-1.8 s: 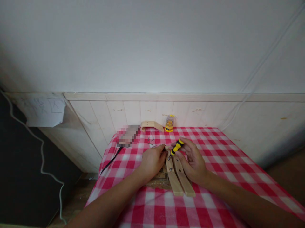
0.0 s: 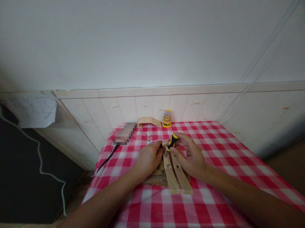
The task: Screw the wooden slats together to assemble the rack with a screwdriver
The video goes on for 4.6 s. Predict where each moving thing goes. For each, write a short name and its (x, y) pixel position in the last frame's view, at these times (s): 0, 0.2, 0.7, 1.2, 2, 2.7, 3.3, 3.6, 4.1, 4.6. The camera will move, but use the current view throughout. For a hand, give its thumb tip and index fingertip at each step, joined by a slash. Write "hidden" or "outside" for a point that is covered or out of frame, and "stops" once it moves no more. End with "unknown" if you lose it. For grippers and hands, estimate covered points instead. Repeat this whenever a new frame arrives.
yellow and black screwdriver: (172, 143) (172, 143) (173, 150) (172, 151) (173, 152) (171, 152) (171, 149) (172, 148) (175, 139) (173, 139)
right hand: (172, 148)/(174, 133) (173, 147)/(174, 133) (173, 153)/(174, 137) (174, 155)/(173, 139) (175, 156)/(175, 140) (173, 156)/(173, 140) (170, 153)/(172, 137) (169, 152)/(172, 136) (173, 143)/(179, 127) (172, 143)/(178, 128)

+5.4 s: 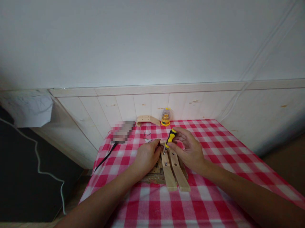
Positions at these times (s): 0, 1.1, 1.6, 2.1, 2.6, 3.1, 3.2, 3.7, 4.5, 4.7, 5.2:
yellow and black screwdriver: (170, 139) (169, 139) (179, 132) (174, 138) (170, 146) (169, 148) (169, 148) (170, 147) (172, 138) (171, 139) (169, 140)
right hand: (169, 143)/(173, 128) (170, 143)/(171, 129) (178, 135)/(184, 121) (173, 142)/(177, 126) (171, 150)/(172, 134) (170, 152)/(170, 136) (169, 151)/(171, 136) (168, 150)/(170, 135) (170, 142)/(175, 127) (170, 142)/(174, 128) (170, 143)/(171, 129)

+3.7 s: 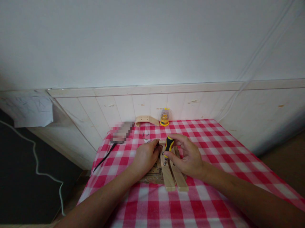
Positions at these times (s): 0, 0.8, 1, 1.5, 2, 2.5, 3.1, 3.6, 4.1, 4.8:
yellow and black screwdriver: (168, 148) (170, 138) (169, 139) (167, 140) (168, 139) (168, 139) (170, 145) (168, 149) stops
right hand: (166, 150)/(169, 136) (169, 142)/(173, 127) (169, 142)/(172, 128) (169, 143)/(169, 129) (168, 142)/(169, 128) (168, 142)/(170, 128) (169, 148)/(171, 134) (169, 152)/(168, 137) (167, 151)/(168, 136) (167, 150)/(169, 136)

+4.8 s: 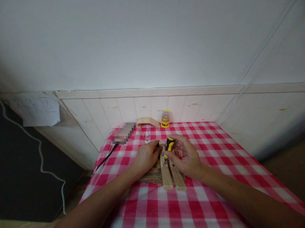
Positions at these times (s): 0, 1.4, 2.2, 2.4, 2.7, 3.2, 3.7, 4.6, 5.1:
yellow and black screwdriver: (168, 148) (167, 148) (169, 140) (167, 140) (167, 140) (167, 140) (168, 140) (168, 147) (167, 148)
right hand: (166, 151)/(168, 136) (167, 150)/(169, 136) (170, 143)/(172, 130) (169, 143)/(170, 131) (168, 143)/(170, 130) (167, 143)/(171, 129) (167, 143)/(171, 130) (168, 150)/(170, 135) (169, 151)/(168, 137)

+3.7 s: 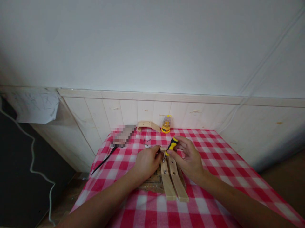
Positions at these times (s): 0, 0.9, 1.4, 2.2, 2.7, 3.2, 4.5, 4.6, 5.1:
yellow and black screwdriver: (171, 147) (171, 154) (170, 156) (169, 156) (170, 155) (172, 146) (170, 148) stops
right hand: (169, 150)/(174, 136) (171, 157)/(173, 142) (172, 158)/(172, 144) (169, 158)/(172, 143) (169, 158)/(172, 143) (172, 148)/(177, 135) (170, 150)/(173, 137) stops

